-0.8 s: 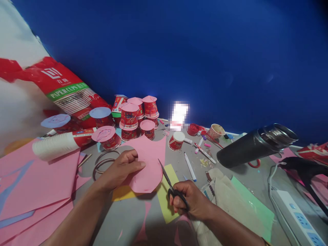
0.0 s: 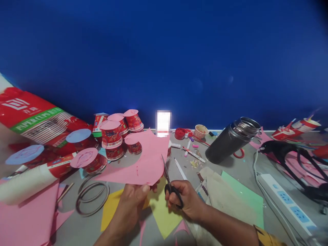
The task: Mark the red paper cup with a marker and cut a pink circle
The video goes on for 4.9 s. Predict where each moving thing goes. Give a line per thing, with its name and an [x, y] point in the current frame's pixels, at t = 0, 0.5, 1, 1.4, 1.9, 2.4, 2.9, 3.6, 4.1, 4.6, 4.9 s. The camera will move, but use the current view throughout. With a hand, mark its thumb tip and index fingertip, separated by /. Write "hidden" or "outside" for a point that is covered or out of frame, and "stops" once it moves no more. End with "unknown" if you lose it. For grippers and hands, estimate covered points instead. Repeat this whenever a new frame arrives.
pink paper with a marked circle: [148, 164] [149, 166] [151, 169] [151, 168] [151, 168] [151, 168] [150, 168] [148, 169] [147, 169] [148, 172] [146, 173]
left hand: [151, 182]/[152, 180] [154, 169]/[151, 169] [157, 169]/[154, 173] [156, 170]/[153, 172] [156, 171]/[153, 172] [157, 170]/[153, 171] [155, 172]/[154, 172] [152, 168]/[150, 171] [150, 169]/[151, 169] stops
right hand: [171, 197]/[167, 200] [170, 198]/[166, 203] [172, 198]/[167, 203] [171, 199]/[168, 204] [171, 200]/[168, 204] [169, 199]/[168, 203] [171, 201]/[168, 204] [169, 202]/[168, 206] [169, 206]/[168, 209] [170, 202]/[168, 208] [169, 204]/[168, 208]

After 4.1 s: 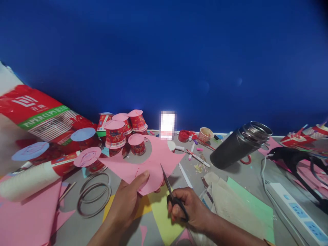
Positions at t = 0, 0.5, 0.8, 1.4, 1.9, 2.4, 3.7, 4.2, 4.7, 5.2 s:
black-handled scissors: [170, 191] [171, 192] [170, 192] [170, 193] [170, 194] [169, 196] stops
pink paper with a marked circle: [150, 173] [151, 176] [150, 177] [148, 176] [148, 178] [146, 178] [144, 179] [145, 180] [145, 182] [144, 180]
left hand: [153, 173]/[154, 173] [154, 173]/[154, 174] [154, 173]/[156, 174] [153, 173]/[154, 177] [153, 175]/[154, 180] [151, 174]/[152, 186] [150, 176]/[146, 191] [149, 176]/[144, 191] [151, 180]/[148, 191] [148, 178]/[147, 190]

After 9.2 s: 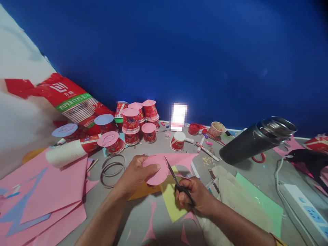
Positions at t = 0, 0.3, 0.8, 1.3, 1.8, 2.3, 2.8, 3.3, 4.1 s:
pink paper with a marked circle: [156, 169] [155, 166] [156, 166] [156, 166] [159, 171] [158, 170] [157, 170] [157, 174] [155, 176]
left hand: [164, 167]/[161, 173] [163, 164]/[159, 172] [165, 163]/[158, 173] [165, 159]/[159, 170] [166, 165]/[159, 176] [166, 165]/[161, 175] [163, 158]/[155, 171] [163, 161]/[153, 174] [163, 162]/[152, 174]
right hand: [176, 199]/[180, 202] [176, 198]/[181, 201] [175, 196]/[179, 199] [176, 197]/[179, 199] [178, 198]/[179, 201] [179, 198]/[179, 201] [177, 200]/[180, 202] [177, 201]/[180, 202] [175, 205]/[179, 203]

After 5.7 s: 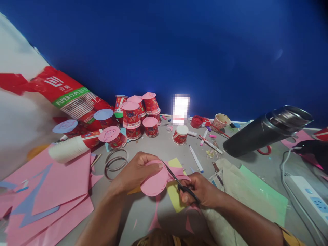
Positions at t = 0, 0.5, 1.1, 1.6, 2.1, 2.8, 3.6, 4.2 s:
black-handled scissors: [178, 182] [179, 186] [192, 175] [203, 164] [206, 159] [188, 169] [238, 192] [186, 174]
pink paper with a marked circle: [154, 178] [154, 183] [154, 184] [154, 207] [171, 181] [138, 189] [139, 171] [162, 174]
pink paper offcut: hidden hidden [173, 167] [173, 167] [178, 175] outside hidden hidden
left hand: [166, 168]/[159, 179] [164, 173]/[156, 183] [164, 170]/[157, 180] [165, 195]/[153, 208] [187, 177]/[180, 179] [144, 179]/[133, 186] [142, 174]/[146, 165] [163, 178]/[167, 167]
right hand: [180, 202]/[186, 200] [177, 204]/[186, 202] [211, 188]/[194, 197] [217, 172]/[200, 178] [217, 167]/[200, 168] [183, 182]/[190, 178] [228, 195]/[243, 208] [187, 191]/[183, 191]

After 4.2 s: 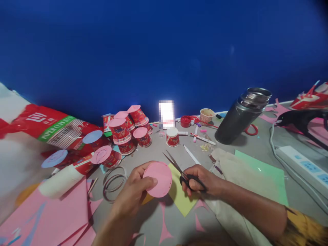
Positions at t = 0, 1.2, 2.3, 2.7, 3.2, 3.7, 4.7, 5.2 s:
black-handled scissors: [182, 173] [184, 186] [184, 181] [185, 187] [185, 189] [185, 189] [191, 162] [191, 160]
pink paper with a marked circle: [158, 179] [162, 192] [159, 185] [162, 196] [162, 198] [161, 198] [178, 178] [178, 172]
left hand: [159, 183]/[162, 171] [162, 196]/[170, 193] [165, 175]/[162, 177] [169, 187]/[167, 195] [168, 188]/[165, 197] [169, 189]/[166, 198] [175, 179]/[170, 185] [179, 179]/[176, 181]
right hand: [184, 189]/[184, 191] [187, 204]/[194, 198] [189, 196]/[191, 198] [188, 204]/[195, 203] [192, 204]/[194, 204] [188, 206]/[195, 204] [181, 180]/[183, 173] [180, 178]/[183, 173]

